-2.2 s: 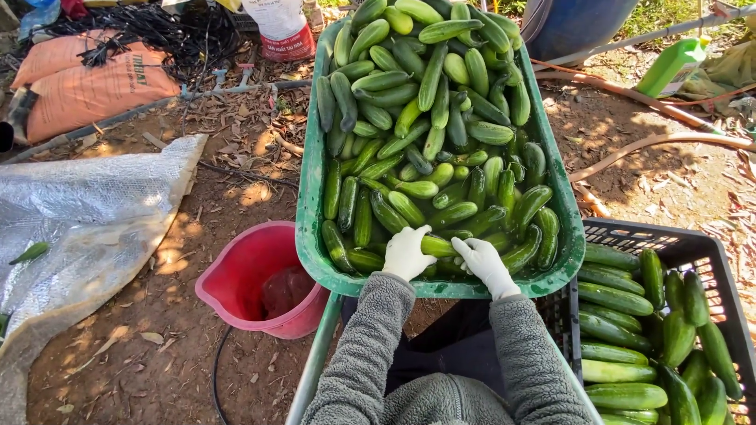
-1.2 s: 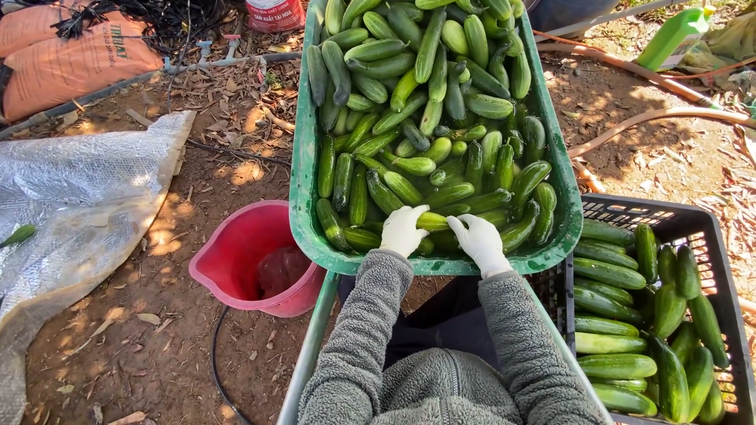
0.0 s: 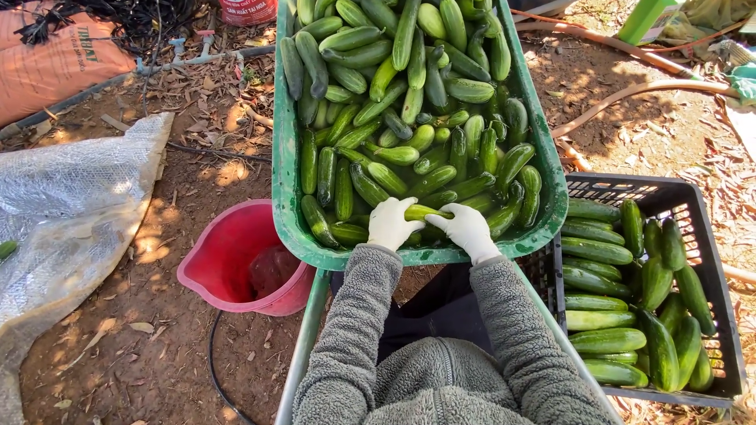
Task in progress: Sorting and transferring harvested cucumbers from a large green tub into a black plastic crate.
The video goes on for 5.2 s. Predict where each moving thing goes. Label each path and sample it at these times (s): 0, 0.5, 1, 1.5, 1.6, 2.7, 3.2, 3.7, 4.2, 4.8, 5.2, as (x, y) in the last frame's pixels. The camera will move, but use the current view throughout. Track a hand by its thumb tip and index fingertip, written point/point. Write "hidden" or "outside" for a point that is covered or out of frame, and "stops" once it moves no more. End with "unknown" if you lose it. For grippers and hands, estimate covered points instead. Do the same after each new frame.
light green tapered cucumber: (422, 213) (424, 214) (427, 215) (471, 197) (536, 202) (716, 382) (709, 351) (702, 348) stops
green cucumber: hidden hidden hidden hidden hidden hidden hidden hidden (386, 210) (367, 207) (403, 194)
left hand: (421, 222)/(416, 201) (417, 224)/(417, 200) (420, 225)/(416, 206) (395, 191)/(395, 171) (382, 193)/(369, 171) (376, 208)/(387, 198) (382, 206)/(386, 200) (374, 208)/(382, 205) (382, 209)/(371, 201) (351, 220)/(358, 203) (371, 193)/(383, 176)
right hand: (426, 216)/(438, 210) (428, 216)/(437, 209) (439, 217)/(438, 210) (479, 207)/(476, 203) (544, 222)/(541, 213) (731, 361)/outside (714, 317)/(743, 336) (583, 230)/(603, 210) (422, 226)/(418, 205) (394, 226)/(393, 198) (405, 207)/(414, 176)

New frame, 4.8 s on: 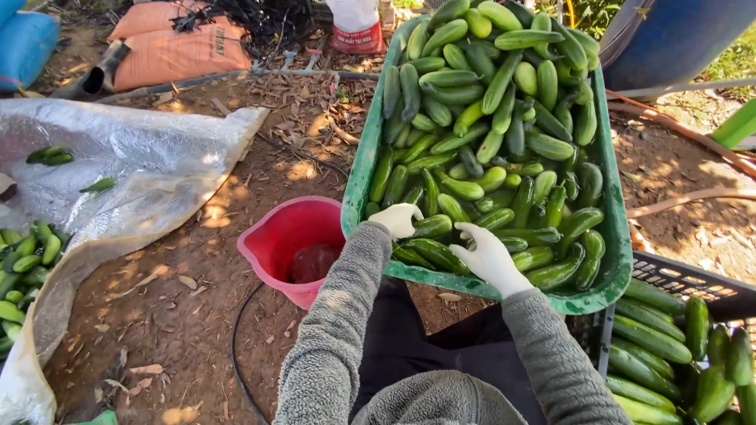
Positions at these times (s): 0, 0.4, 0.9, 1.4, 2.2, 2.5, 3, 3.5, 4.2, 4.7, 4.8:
green cucumber: (429, 226) (468, 221) (467, 233) (459, 239) (459, 238) (465, 234) (460, 238) stops
left hand: (412, 233)/(421, 220) (439, 212)/(453, 200) (441, 230)/(450, 217) (444, 244)/(446, 231) (435, 237)/(447, 223) (440, 231)/(447, 225) (440, 221)/(442, 226) (446, 231)/(445, 227) stops
right hand: (450, 249)/(455, 224) (467, 233)/(481, 208) (467, 239)/(484, 231) (459, 250)/(474, 230) (460, 249)/(475, 230) (463, 244)/(482, 220) (460, 243)/(475, 227) (467, 236)/(474, 228) (459, 246)/(471, 229) (461, 251)/(474, 230) (457, 246)/(472, 229)

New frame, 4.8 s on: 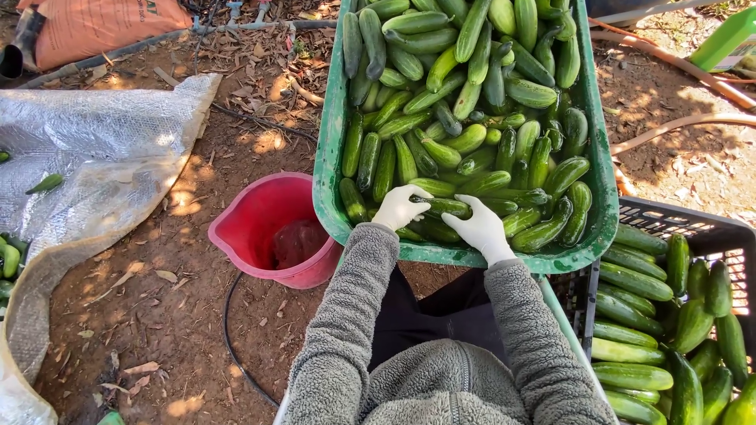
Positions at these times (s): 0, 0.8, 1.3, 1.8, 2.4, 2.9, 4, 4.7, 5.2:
green cucumber: (443, 207) (442, 207) (441, 207) (441, 208) (441, 208) (441, 211) (445, 205) (447, 205) (674, 253)
left hand: (428, 204)/(430, 194) (428, 206)/(429, 195) (429, 206)/(430, 195) (421, 214)/(434, 198) (425, 184)/(417, 196) (419, 184)/(415, 196) (433, 190)/(418, 187) (422, 185)/(412, 196) (428, 195)/(423, 196)
right hand: (442, 216)/(456, 196) (446, 221)/(456, 196) (443, 220)/(455, 196) (450, 221)/(455, 196) (437, 215)/(452, 195) (442, 215)/(455, 201) (459, 197)/(453, 224) (442, 220)/(457, 205) (651, 272)/(669, 265)

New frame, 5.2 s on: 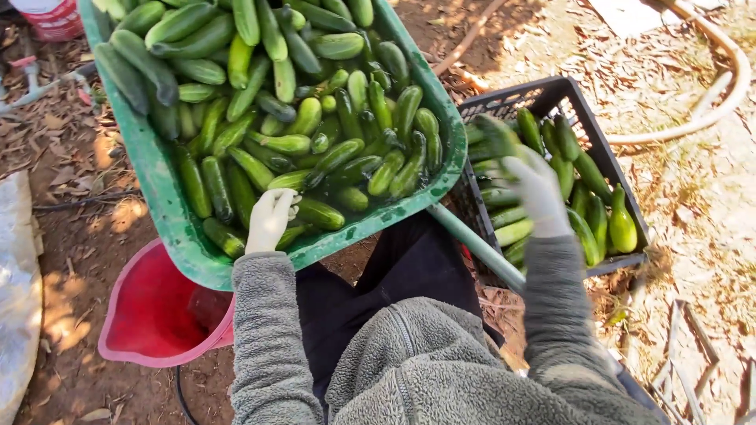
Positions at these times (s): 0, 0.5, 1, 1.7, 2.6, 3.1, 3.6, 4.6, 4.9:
green cucumber: (501, 138) (607, 201) (585, 200) (580, 204) stops
small dark green cucumber: (275, 106) (275, 106) (275, 106) (275, 106) (275, 106) (266, 101) (265, 122) (309, 199) (308, 196)
left hand: (292, 192)/(292, 194) (295, 193)/(299, 193) (278, 187)/(284, 185) (276, 220)/(277, 218) (277, 237)/(271, 236) (279, 235)/(278, 232) (263, 215)/(259, 208) (312, 215)/(298, 203) (308, 212)/(294, 203)
right hand: (498, 160)/(510, 146) (607, 213)/(619, 203) (585, 206)/(613, 198) (424, 190)/(420, 167) (344, 179)/(343, 166) (274, 121)/(283, 100) (279, 126)/(295, 125) (311, 209)/(324, 190) (302, 186)/(328, 196)

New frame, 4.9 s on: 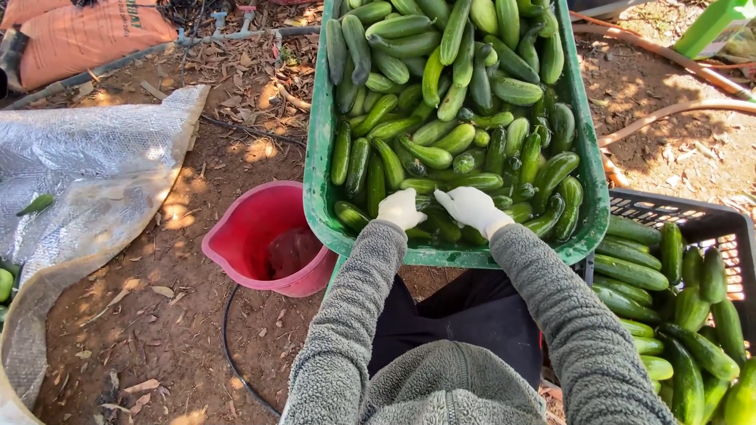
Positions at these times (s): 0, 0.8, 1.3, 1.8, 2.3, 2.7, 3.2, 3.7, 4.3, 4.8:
small dark green cucumber: (430, 204) (435, 204) (443, 202) (446, 203) (449, 200) (446, 202) (463, 206) (478, 204) (454, 215) (442, 212)
left hand: (423, 217)/(413, 204) (424, 215)/(413, 202) (441, 212)/(431, 204) (441, 209)/(433, 200) (444, 177)/(439, 183) (431, 188)/(427, 182) (437, 191)/(443, 179) (442, 202)/(445, 189) (446, 229)/(435, 224) (431, 214)/(439, 201)
right hand: (433, 194)/(446, 213) (434, 205)/(440, 194) (446, 195)/(440, 192) (453, 197)/(443, 190) (433, 210)/(451, 187) (449, 225)/(456, 194) (466, 213)/(471, 208) (483, 218)/(492, 207) (466, 233)/(467, 207) (450, 224)/(444, 210)

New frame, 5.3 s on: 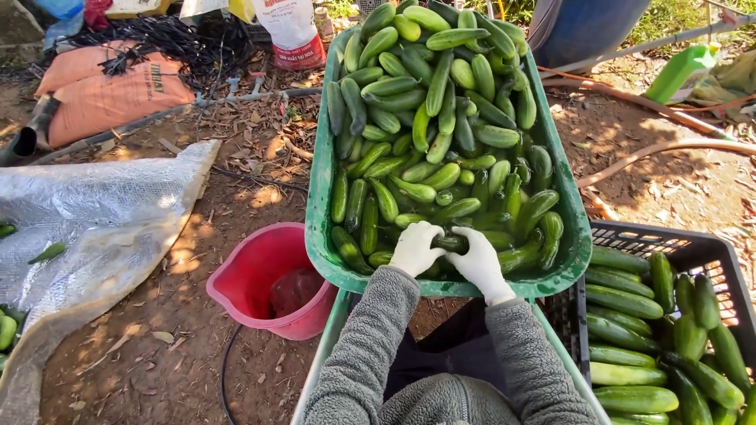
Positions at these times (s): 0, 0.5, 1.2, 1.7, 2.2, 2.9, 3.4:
left hand: (443, 250)/(442, 236) (425, 223)/(423, 230) (436, 239)/(432, 233) (437, 231)/(433, 231) (431, 222)/(430, 229) (441, 241)/(436, 232) (420, 244)/(435, 229)
right hand: (447, 254)/(452, 229) (448, 250)/(457, 224) (453, 239)/(466, 234) (453, 244)/(463, 237) (449, 247)/(466, 231) (457, 240)/(471, 238) (457, 241)/(468, 232)

